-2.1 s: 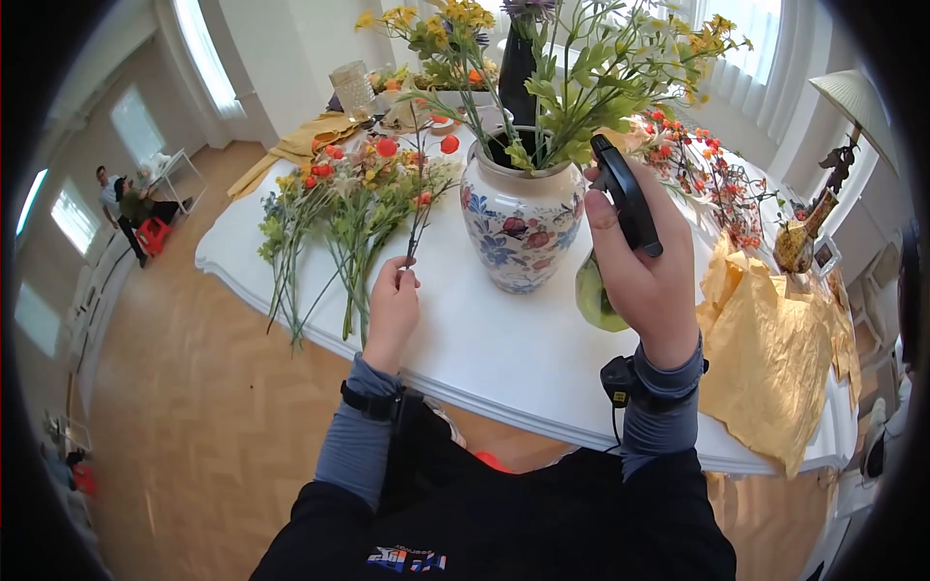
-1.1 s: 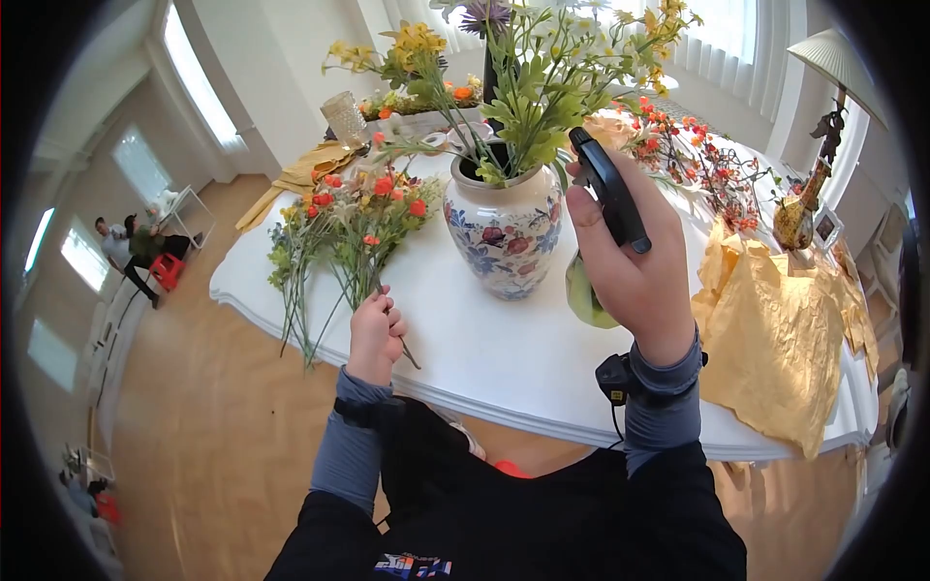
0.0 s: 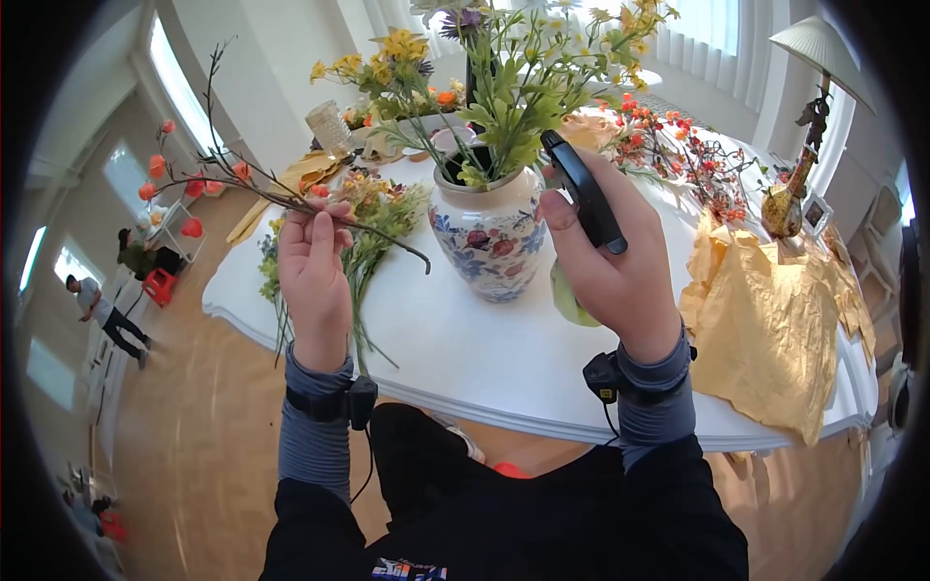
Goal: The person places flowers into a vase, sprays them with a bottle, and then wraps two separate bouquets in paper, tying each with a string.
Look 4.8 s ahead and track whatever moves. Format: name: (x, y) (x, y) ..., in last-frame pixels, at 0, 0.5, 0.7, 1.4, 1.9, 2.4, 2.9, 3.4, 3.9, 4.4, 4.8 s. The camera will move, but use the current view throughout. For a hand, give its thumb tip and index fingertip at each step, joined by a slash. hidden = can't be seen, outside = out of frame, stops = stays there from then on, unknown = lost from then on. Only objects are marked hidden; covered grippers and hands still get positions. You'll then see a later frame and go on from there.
green spray bottle with black trigger: (589, 228) (592, 224) (595, 219) (577, 223) (576, 227) (553, 233) (545, 232) stops
dark branch with orange lantern flowers: (247, 182) (361, 38) (437, 40) (463, 79) (450, 102) stops
thin flower sprig with red blossoms: (293, 248) (293, 248) (293, 248) (293, 248) (293, 248) (293, 248) (293, 248) (293, 248) (284, 251) (270, 241) (274, 250)
left hand: (317, 216)/(321, 200) (430, 108)/(437, 105) (471, 157)/(467, 154) (486, 162)/(476, 167) (386, 252)/(378, 242) (335, 318)/(321, 311) (326, 309)/(329, 309) (351, 306)/(337, 307) (325, 290)/(324, 285) (316, 289)/(315, 279) (328, 311)/(316, 301)
right hand: (546, 201)/(562, 162) (552, 204)/(564, 163) (556, 203)/(568, 162) (539, 205)/(551, 165) (536, 207)/(548, 167) (517, 209)/(531, 173) stops

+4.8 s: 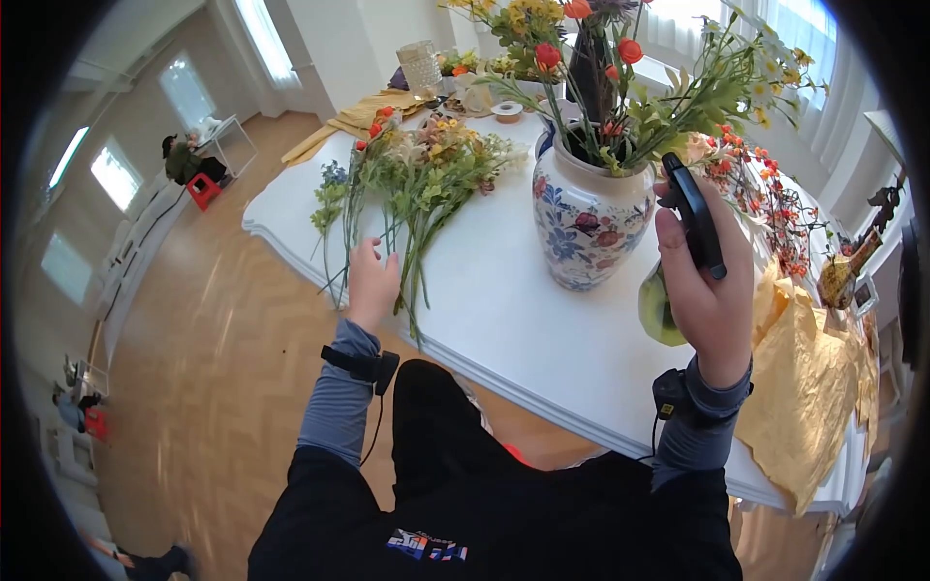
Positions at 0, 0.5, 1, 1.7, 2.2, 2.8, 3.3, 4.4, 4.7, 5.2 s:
green spray bottle with black trigger: (684, 247) (687, 250) (677, 251) (660, 248) (648, 251) (609, 266) (614, 269) (618, 266) stops
forked rust-brown orchid stem: hidden hidden hidden hidden hidden (484, 200) (484, 200) (414, 136) (395, 122) (402, 130)
yellow flower stem with leaves: hidden hidden hidden hidden hidden hidden hidden (433, 168) (420, 163) (433, 148)
white flower stem with pale green foliage: hidden hidden hidden (421, 190) (421, 190) (437, 189) (389, 170) hidden hidden hidden
left hand: (389, 255)/(377, 241) (448, 286)/(424, 259) (434, 273)/(400, 255) (432, 286)/(437, 265) (419, 252)/(401, 231) (433, 244)/(438, 247) (375, 220)/(373, 218) (405, 189)/(413, 188) (399, 184)/(408, 179) (395, 169)/(408, 166)
right hand: (664, 215)/(677, 182) (664, 218)/(679, 181) (647, 221)/(663, 185) (631, 223)/(645, 189) (623, 236)/(634, 196) (590, 263)/(596, 224) (594, 267)/(597, 230) (599, 263)/(604, 227) stops

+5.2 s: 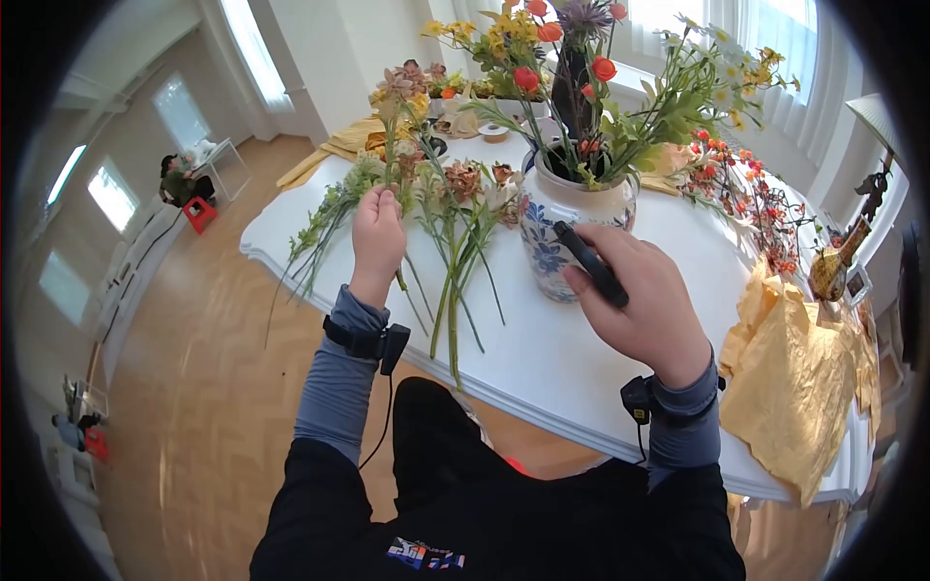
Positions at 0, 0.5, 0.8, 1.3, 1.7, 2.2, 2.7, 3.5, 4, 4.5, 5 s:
green spray bottle with black trigger: (597, 276) (603, 274) (592, 276) (586, 276) (600, 272) (603, 273) (604, 271) (603, 272) (601, 275) (601, 275) (626, 267)
forked rust-brown orchid stem: (389, 157) (380, 167) (374, 217) (362, 215) stops
yellow flower stem with leaves: (421, 171) (416, 188) (413, 205) (412, 211) (417, 204) (412, 202) (406, 198) (410, 195) (409, 214) (408, 166) (379, 66)
left hand: (386, 192)/(398, 190) (379, 220)/(391, 217) (387, 263)/(396, 263) (388, 242)/(378, 234) (435, 210)/(443, 215) (456, 207)/(446, 205) (438, 205)/(431, 209) (443, 197)/(438, 198) (455, 215)/(448, 215) (420, 179)/(429, 170) (392, 114)/(397, 87)
right hand: (578, 273)/(583, 236) (583, 272)/(590, 236) (572, 276)/(577, 239) (567, 276)/(571, 240) (581, 273)/(586, 236) (584, 271)/(589, 235) (587, 271)/(592, 233) (584, 271)/(589, 235) (583, 274)/(588, 237) (585, 272)/(589, 236) (603, 262)/(609, 226)

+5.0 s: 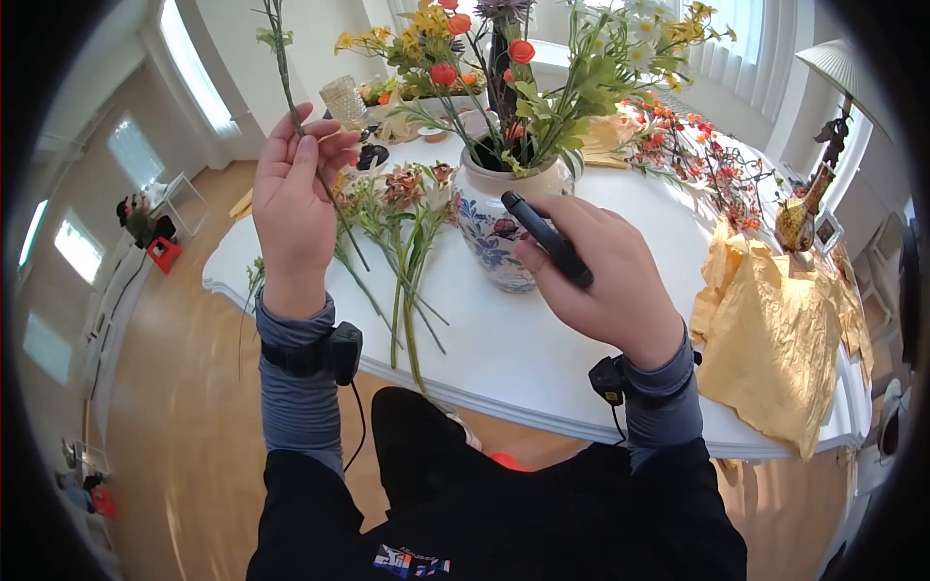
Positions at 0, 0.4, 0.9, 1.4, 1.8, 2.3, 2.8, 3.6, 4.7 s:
green spray bottle with black trigger: (555, 253) (574, 240) (585, 241) (589, 235) (590, 235) (566, 240) (554, 244) (551, 246) (560, 246)
forked rust-brown orchid stem: (304, 237) (304, 237) (304, 237) (304, 237) (304, 237) (304, 237) (304, 237) (304, 237) (239, 172)
yellow flower stem with leaves: (288, 90) (340, 26) (477, 56) (486, 68) (433, 70) stops
left hand: (303, 137)/(307, 108) (362, 44)/(379, 36) (485, 126)/(485, 135) (495, 132)/(488, 134) (421, 180)/(416, 174) (404, 272)/(390, 274) (387, 277)/(385, 271) (391, 277)/(392, 273) (260, 214)/(268, 205)
right hand: (529, 251)/(530, 212) (548, 239)/(553, 195) (552, 223)/(563, 184) (556, 216)/(568, 179) (559, 212)/(569, 179) (533, 223)/(544, 189) (524, 226)/(534, 195) (520, 229)/(528, 198) (534, 235)/(537, 200)

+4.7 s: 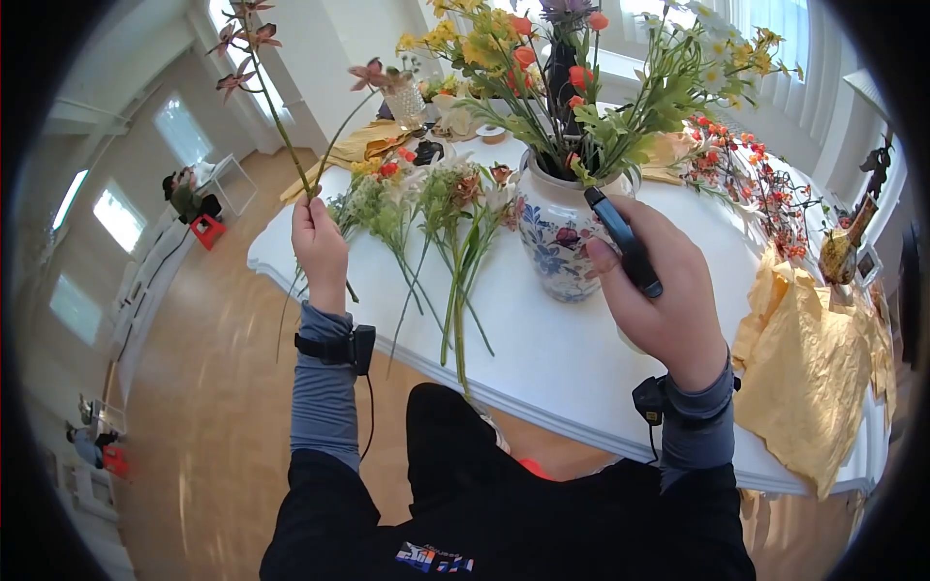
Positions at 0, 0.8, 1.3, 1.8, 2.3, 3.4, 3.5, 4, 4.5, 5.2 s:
green spray bottle with black trigger: (626, 261) (650, 256) (672, 250) (671, 249) (666, 242) (680, 233) (695, 240) (724, 229) (719, 224) (693, 227)
white vase with floral pattern: (564, 235) (564, 235) (564, 235) (564, 235) (564, 235) (620, 221) (632, 217) (704, 180) (703, 193) (703, 193)
green and white striped vase: hidden hidden hidden (640, 159) (640, 159) (640, 159) (640, 159) (640, 159) (618, 151) (615, 192)
forked rust-brown orchid stem: (298, 157) (327, 51) (478, 20) (494, 27) (539, 50) (719, 73) stops
left hand: (317, 201)/(325, 192) (425, 81)/(443, 75) (546, 111)/(546, 129) (562, 149)/(549, 155) (574, 136)/(560, 143) (634, 240)/(610, 177) (650, 236)/(627, 174) (683, 215)/(677, 172) (650, 184)/(639, 154) (608, 174)/(602, 172)
right hand: (603, 248)/(607, 213) (621, 243)/(631, 202) (642, 232)/(658, 190) (642, 234)/(659, 191) (644, 234)/(658, 192) (660, 221)/(672, 185) (672, 213)/(685, 180) (707, 197)/(714, 179) (705, 197)/(715, 176) (677, 207)/(684, 196)

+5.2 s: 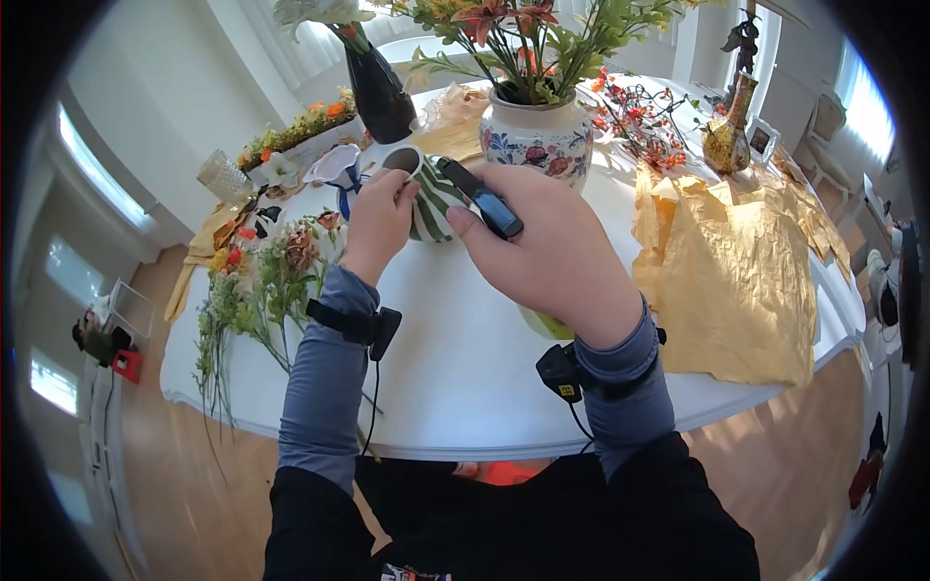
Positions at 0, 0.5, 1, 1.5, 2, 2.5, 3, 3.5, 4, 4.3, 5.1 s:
green spray bottle with black trigger: (496, 227) (454, 287) (436, 307) (428, 315) (433, 316) (429, 320) (432, 317) (443, 316) (451, 310) (448, 298) (475, 265)
green and white striped vase: (427, 200) (420, 291) (422, 299) stops
pink orchid stem with green buds: (298, 283) (298, 283) (298, 283) (315, 317) (284, 287) (259, 286) (252, 277) (256, 294) (217, 305) (199, 216) (214, 170)
left hand: (413, 185)/(408, 185) (396, 277)/(393, 270) (331, 322)/(315, 304) (331, 370)/(329, 373) (303, 378)/(305, 369) (289, 384)/(292, 372) (283, 384)/(289, 376) (313, 383)/(315, 377) (291, 364)/(293, 356) (258, 301)/(271, 287) (376, 249)/(368, 231)
right hand: (461, 215)/(474, 192) (421, 299)/(414, 264) (408, 318)/(394, 283) (402, 325)/(387, 288) (406, 325)/(392, 287) (405, 332)/(388, 291) (408, 326)/(392, 287) (414, 320)/(408, 288) (419, 314)/(415, 284) (411, 300)/(407, 266) (426, 250)/(435, 209)

